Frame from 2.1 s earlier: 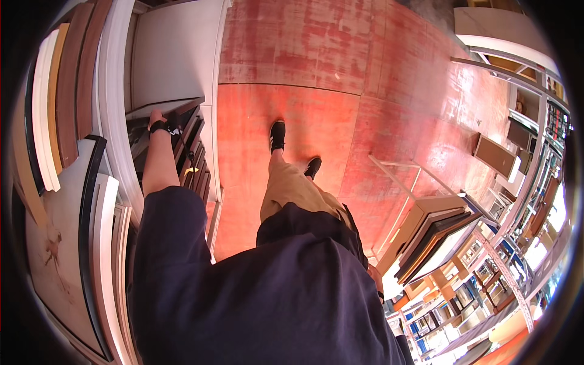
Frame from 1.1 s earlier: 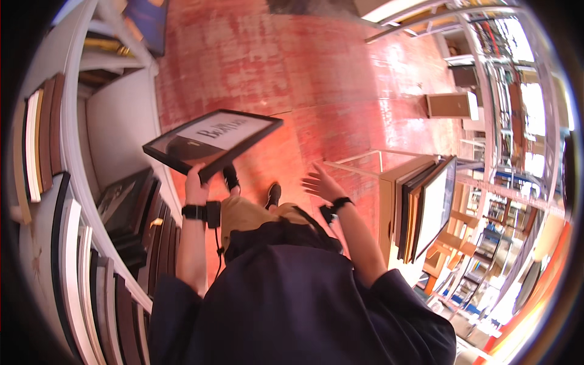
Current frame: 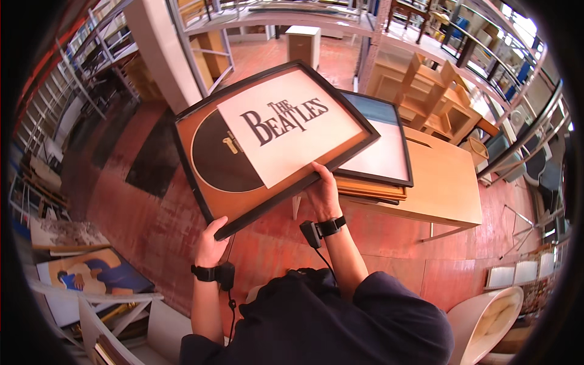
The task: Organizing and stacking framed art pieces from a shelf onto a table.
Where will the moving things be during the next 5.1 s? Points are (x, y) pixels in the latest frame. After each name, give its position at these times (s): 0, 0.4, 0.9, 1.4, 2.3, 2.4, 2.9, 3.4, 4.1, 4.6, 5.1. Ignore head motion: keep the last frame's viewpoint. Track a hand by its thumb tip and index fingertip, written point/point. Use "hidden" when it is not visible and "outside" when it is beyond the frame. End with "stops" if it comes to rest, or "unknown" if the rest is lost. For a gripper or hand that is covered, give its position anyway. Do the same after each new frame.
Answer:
framed Beatles record: (269, 137) (346, 132) (366, 126) (362, 133) (358, 135) (358, 134) (358, 130) (358, 129) (358, 131) stops
left hand: (218, 220)/(223, 212) (280, 170)/(285, 167) (307, 147)/(308, 149) (299, 159)/(300, 160) (306, 143)/(298, 124) (306, 143)/(297, 125) (306, 145)/(301, 127) (305, 142)/(302, 127) (308, 145)/(309, 128) (309, 144)/(315, 136) (309, 144)/(313, 133)
right hand: (317, 163)/(310, 159) (371, 169)/(368, 162) (382, 164)/(380, 162) (372, 179)/(366, 179) (404, 158)/(412, 157) (404, 158)/(411, 159) (406, 159)/(409, 159) (407, 160)/(411, 157) (406, 161)/(413, 157) (406, 163)/(411, 159) (407, 168)/(408, 162)

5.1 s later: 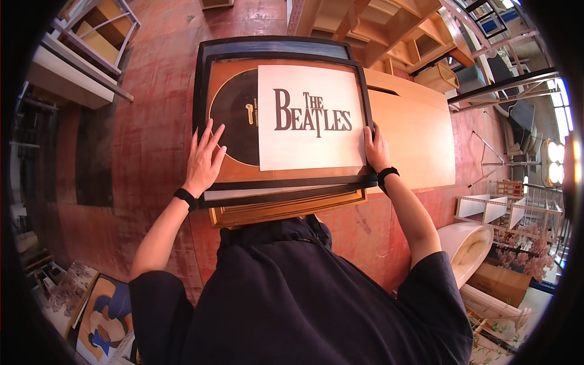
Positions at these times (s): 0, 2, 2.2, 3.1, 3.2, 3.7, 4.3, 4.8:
framed Beatles record: (287, 119) (292, 106) stops
left hand: (223, 147)/(224, 127) (269, 319)/(269, 315) (276, 315)/(277, 310) (270, 327)/(273, 322) (273, 327)/(275, 321) (247, 344)/(248, 338) (239, 352)/(246, 348) (228, 351)/(237, 349)
right hand: (368, 134)/(369, 123) (346, 89)/(353, 74) (334, 112)/(339, 97) (313, 201)/(312, 194) (314, 202)/(314, 195) (329, 215)/(330, 211) (354, 264)/(356, 255) (352, 271)/(358, 265)

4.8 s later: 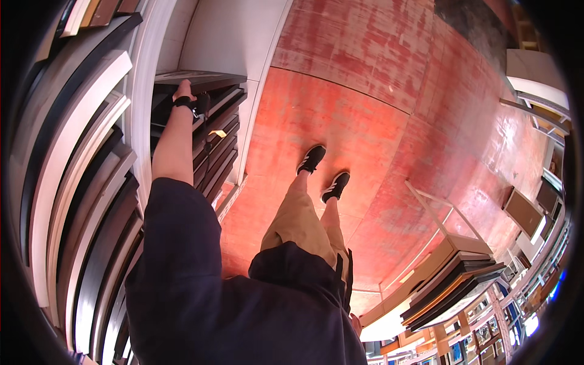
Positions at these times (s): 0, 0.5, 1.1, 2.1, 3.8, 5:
black-framed figure painting: (198, 79) (211, 80) (281, 76) (495, 303) (460, 307) (460, 307)
left hand: (185, 81)/(184, 93) (214, 92)/(203, 98) (253, 98)/(247, 92) (461, 284)/(471, 271) (265, 179)/(268, 176) (199, 110)/(182, 123)
right hand: (355, 315)/(350, 313) (361, 306)/(356, 303) (362, 295)/(359, 290) (456, 319)/(464, 307) (402, 255)/(397, 249) (367, 309)/(364, 306)

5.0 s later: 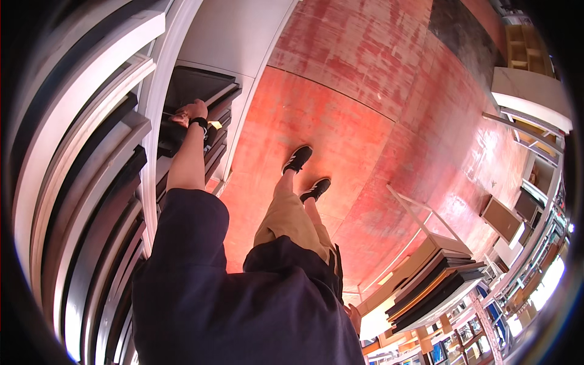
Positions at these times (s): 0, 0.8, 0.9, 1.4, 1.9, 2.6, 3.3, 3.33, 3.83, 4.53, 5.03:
framed black constellation chart: (201, 87) (200, 80) (197, 78) (258, 82) (428, 202) (466, 290) (449, 296) (448, 296) (446, 303) stops
left hand: (195, 100)/(176, 112) (189, 82)/(186, 92) (185, 82)/(181, 89) (255, 109)/(249, 104) (358, 206)/(366, 201) (440, 258)/(440, 242) (319, 142)/(321, 144) (319, 142)/(321, 145) (315, 144)/(314, 146) (270, 134)/(271, 136) (455, 240)/(450, 232)
right hand: (353, 306)/(349, 303) (359, 309)/(355, 306) (358, 307)/(354, 304) (364, 286)/(359, 283) (424, 248)/(419, 227) (433, 315)/(438, 310) (430, 304)/(430, 303) (429, 304)/(430, 302) (428, 303)/(426, 293) (412, 282)/(410, 272) (408, 309)/(408, 299)

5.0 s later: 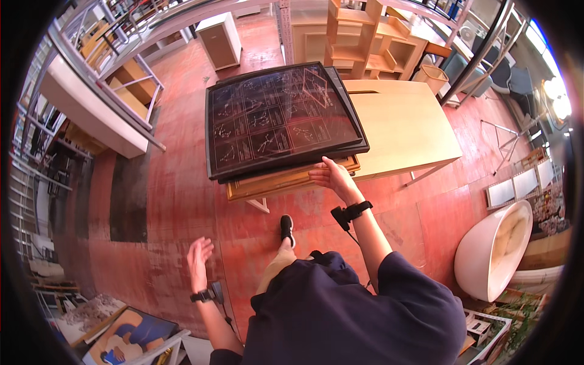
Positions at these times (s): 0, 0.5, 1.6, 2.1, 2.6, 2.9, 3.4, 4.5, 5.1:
framed black constellation chart: (278, 117) (277, 119) (292, 129) (289, 115) (298, 142) (291, 125) (292, 127) (268, 117) (276, 102)
left hand: (197, 244)/(203, 239) (209, 139)/(206, 146) (291, 193)/(295, 195) (252, 164)/(242, 137) unknown
right hand: (325, 157)/(316, 166) (322, 156)/(311, 173) (348, 106)/(352, 106) (371, 131)/(379, 126) (374, 140)/(371, 138) (373, 139)/(372, 138) (342, 72)/(344, 67) (361, 116)/(371, 121) (346, 48)/(349, 39)

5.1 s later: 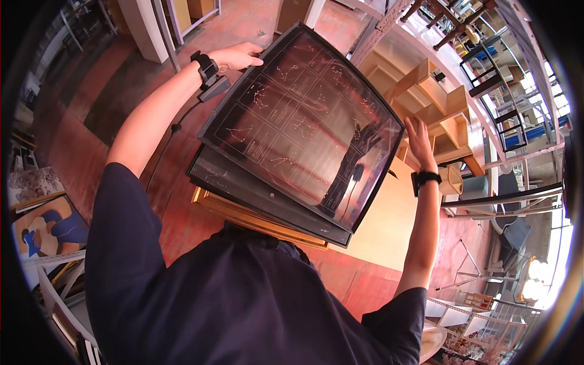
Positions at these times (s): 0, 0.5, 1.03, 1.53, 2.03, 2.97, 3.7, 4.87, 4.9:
framed black constellation chart: (301, 126) (323, 118) (339, 115) (349, 125) (293, 158) stops
left hand: (264, 62)/(271, 59) (260, 55)/(267, 38) (262, 174)/(266, 172) (260, 139)/(263, 111) (232, 141)/(240, 117) (262, 157)/(263, 120) (246, 176)/(265, 122) (225, 189)/(243, 135) (222, 193)/(237, 137)
right hand: (406, 125)/(414, 117) (420, 80)/(418, 93) (438, 92)/(442, 104) (459, 146)/(448, 149) (362, 198)/(351, 211) (373, 246)/(380, 251) unknown

